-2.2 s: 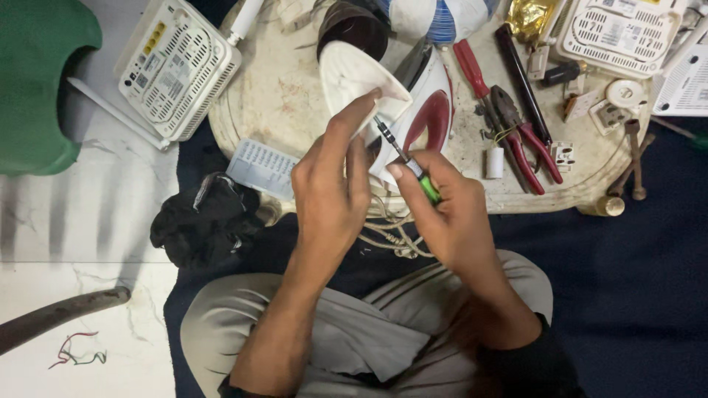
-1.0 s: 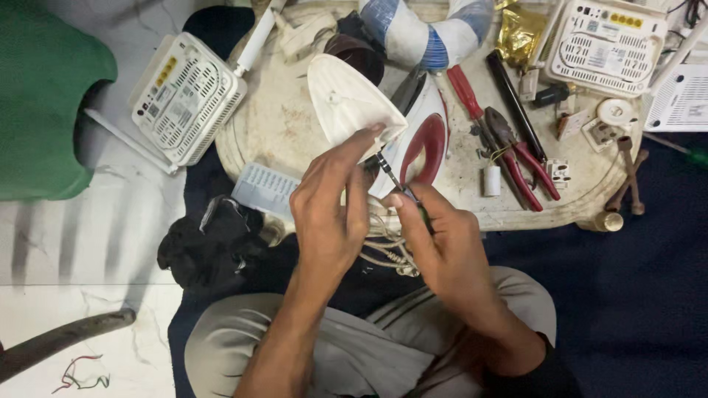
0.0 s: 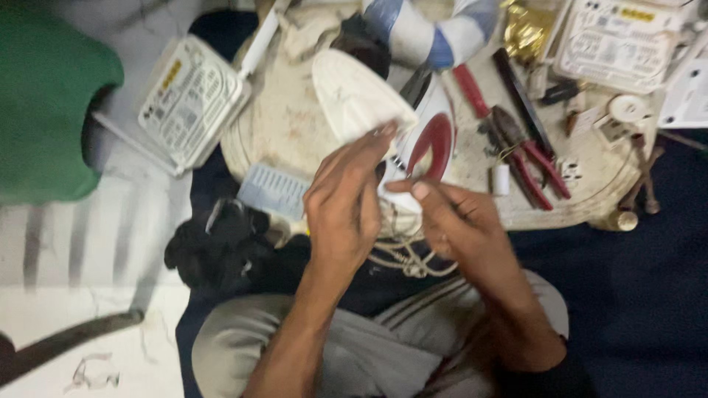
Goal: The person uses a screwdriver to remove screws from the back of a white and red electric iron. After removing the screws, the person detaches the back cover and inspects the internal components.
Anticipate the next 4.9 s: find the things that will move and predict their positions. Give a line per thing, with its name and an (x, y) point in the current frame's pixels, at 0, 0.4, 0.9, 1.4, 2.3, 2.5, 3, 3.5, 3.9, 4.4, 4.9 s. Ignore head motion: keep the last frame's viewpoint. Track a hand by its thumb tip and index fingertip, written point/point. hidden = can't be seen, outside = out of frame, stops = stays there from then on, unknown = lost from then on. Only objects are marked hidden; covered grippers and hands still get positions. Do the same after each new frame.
green-handled screwdriver: (414, 180) (423, 187) (413, 186) (416, 184) (408, 193) (413, 188) (447, 156) (457, 160) (462, 159) (433, 174) (400, 189)
white plastic iron back cover: (361, 105) (359, 112) (359, 100) (352, 106) (371, 116) (367, 109) (315, 96) (393, 133) (399, 132) (374, 123) (375, 119)
left hand: (368, 165)/(386, 134) (358, 160)/(370, 125) (356, 152)/(364, 122) (353, 155)/(363, 124) (363, 150)/(367, 126) (358, 155)/(370, 125) (349, 161)/(363, 130) (407, 199)/(402, 197) (401, 195)/(410, 176) (372, 153)/(352, 125) (362, 156)/(345, 121)
right hand: (420, 190)/(389, 189) (446, 188)/(405, 182) (432, 178)/(423, 215) (415, 198)/(403, 209) (426, 194)/(426, 225) (412, 200)/(410, 228) (453, 163)/(423, 183) (444, 175)/(430, 187) (438, 180)/(429, 181) (429, 186)/(399, 186) (410, 202)/(388, 198)

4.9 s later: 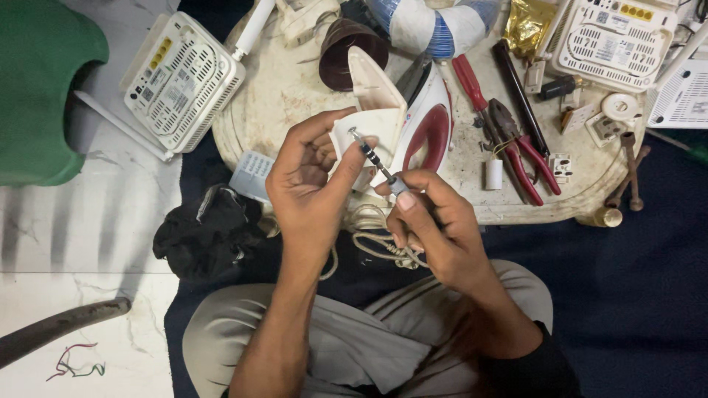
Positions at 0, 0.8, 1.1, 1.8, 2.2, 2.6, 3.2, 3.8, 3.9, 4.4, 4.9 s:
green-handled screwdriver: (397, 186) (436, 166) (439, 155) (428, 158) (391, 150) (421, 162) (413, 159) stops
white plastic iron back cover: (373, 114) (398, 164) (401, 152) (404, 119) (426, 104) (434, 126) (436, 116) (443, 106) (442, 109) (429, 115) (429, 114)
left hand: (359, 151)/(343, 115) (395, 161)/(398, 138) (382, 151)/(369, 119) (427, 183)/(411, 165) (404, 173)/(386, 159) (413, 183)/(397, 163) (406, 180)/(390, 161) (412, 181)/(395, 157) (413, 180)/(396, 156) (408, 181)/(392, 158) (408, 176)/(391, 160)
right hand: (407, 199)/(385, 194) (419, 176)/(428, 138) (417, 166)/(421, 156) (387, 197)/(424, 132) (439, 147)/(444, 126) (471, 129)/(465, 131) (468, 131)/(472, 116) (459, 135)/(497, 88) (460, 132)/(482, 95) (452, 134)/(464, 100) (451, 134)/(463, 97)

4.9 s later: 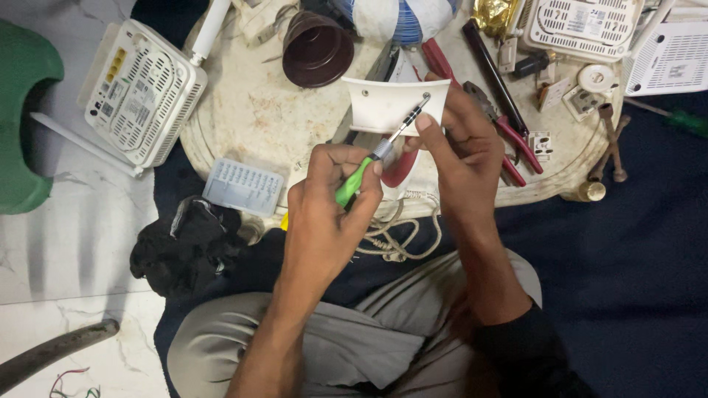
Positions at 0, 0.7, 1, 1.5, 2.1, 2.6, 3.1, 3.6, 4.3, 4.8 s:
green-handled screwdriver: (382, 149) (381, 148) (381, 148) (390, 151) (393, 156) (387, 171) (387, 183) (399, 177) (392, 180) (392, 198)
white plastic iron back cover: (396, 104) (391, 101) (390, 103) (413, 93) (426, 85) (455, 69) (460, 67) (465, 60) (458, 67) (445, 70)
left hand: (377, 171)/(358, 155) (377, 169)/(358, 156) (377, 170)/(361, 155) (382, 179)/(367, 162) (392, 180)/(376, 163) (390, 192)/(399, 183) (397, 200)/(405, 190) (394, 187)/(387, 146) (393, 191)/(392, 155) (390, 188)/(428, 221)
right hand: (420, 123)/(429, 84) (420, 118)/(419, 89) (421, 120)/(422, 87) (420, 121)/(426, 84) (434, 118)/(437, 85) (447, 130)/(471, 117) (448, 134)/(481, 126) (457, 134)/(487, 124) (449, 142)/(477, 133) (446, 146)/(470, 141)

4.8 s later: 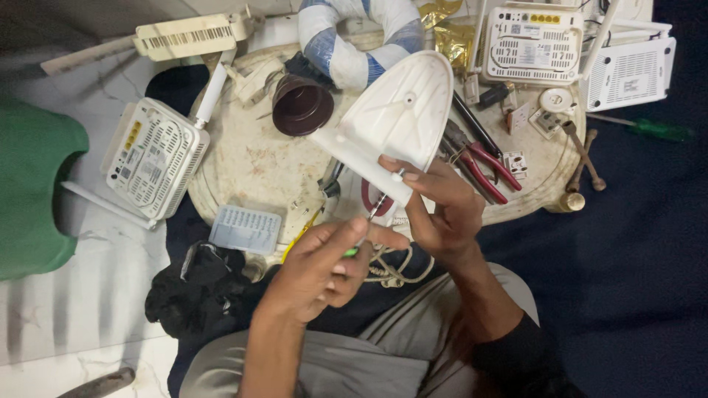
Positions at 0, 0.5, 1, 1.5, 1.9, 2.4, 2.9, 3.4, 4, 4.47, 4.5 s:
green-handled screwdriver: (363, 229) (351, 211) (360, 205) (354, 193) (348, 210) (349, 194) (363, 197) stops
white plastic iron back cover: (389, 124) (383, 123) (368, 144) (371, 135) (367, 136) (381, 129) (397, 125) (403, 115) (394, 114) (390, 121) (390, 121)
left hand: (359, 220)/(398, 247) (360, 213)/(342, 181) (357, 214)/(382, 213) (343, 218)/(342, 173) (342, 225)/(364, 198) (341, 209)/(333, 199) (350, 211)/(374, 204) (357, 210)/(363, 220) (342, 208)/(374, 227) (367, 211)/(352, 206) (368, 212)/(351, 205)
right hand: (404, 182)/(415, 175) (394, 180)/(404, 170) (389, 180)/(403, 167) (384, 173)/(388, 156) (386, 171)/(386, 145) (396, 166)/(401, 138) (404, 160)/(414, 132) (408, 158)/(409, 133) (404, 159)/(400, 136) stops

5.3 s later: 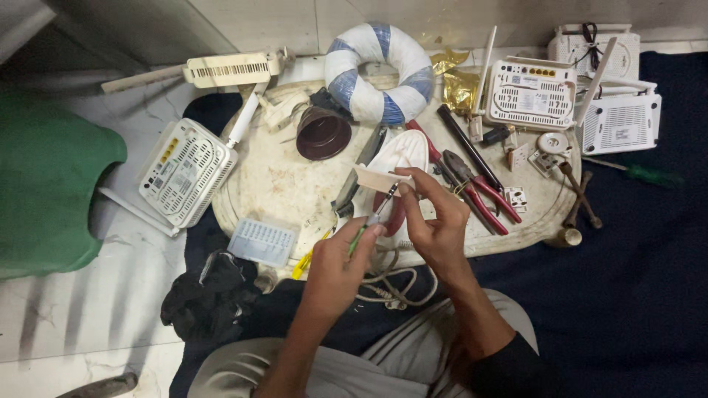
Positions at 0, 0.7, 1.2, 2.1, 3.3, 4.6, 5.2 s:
green-handled screwdriver: (373, 220) (368, 211) (383, 190) (378, 193) (382, 199) (383, 190) (386, 199)
white plastic iron back cover: (393, 166) (394, 163) (396, 144) (405, 133) (395, 147) (398, 143) (402, 142)
left hand: (376, 233)/(378, 228) (370, 216)/(378, 219) (390, 199)/(394, 199) (383, 206)/(372, 187) (380, 196)/(392, 211) (378, 193)/(388, 193) (382, 209)/(399, 188)
right hand: (404, 188)/(405, 168) (398, 188)/(397, 167) (416, 162)/(417, 136) (413, 170)/(409, 150) (408, 179)/(400, 158) (408, 172)/(407, 153) (414, 172)/(428, 140)

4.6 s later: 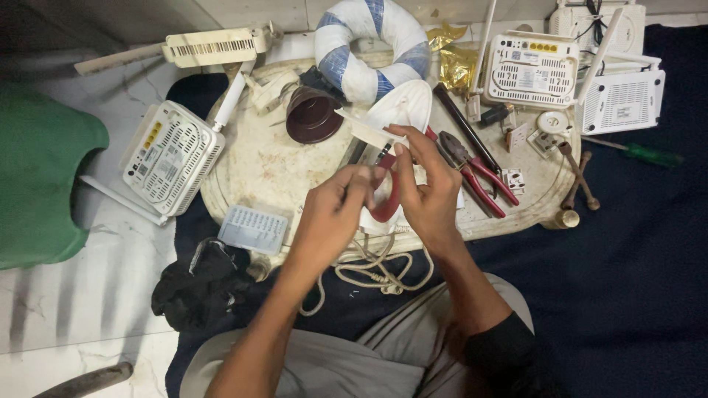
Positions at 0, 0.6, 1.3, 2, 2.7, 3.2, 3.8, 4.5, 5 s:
green-handled screwdriver: (373, 169) (375, 179) (376, 171) (375, 172) (379, 176) (373, 173) (381, 179) (379, 176) (368, 184)
white plastic iron back cover: (387, 117) (392, 116) (406, 113) (418, 104) (420, 103) (417, 101) (413, 98) (393, 107) (391, 106)
left hand: (366, 172)/(378, 173) (370, 189)/(389, 167) (363, 170)/(366, 178) (359, 193)/(359, 184) (380, 186)/(383, 196) (379, 185)/(356, 183) (380, 181)/(390, 211) (381, 179)/(389, 196) (382, 188)/(370, 179)
right hand: (398, 149)/(397, 128) (405, 149)/(421, 113) (411, 143)/(432, 116) (417, 148)/(427, 135) (424, 150)/(434, 133) (419, 150)/(427, 135) (421, 150)/(432, 136) (409, 149)/(422, 136) (403, 152)/(410, 137)

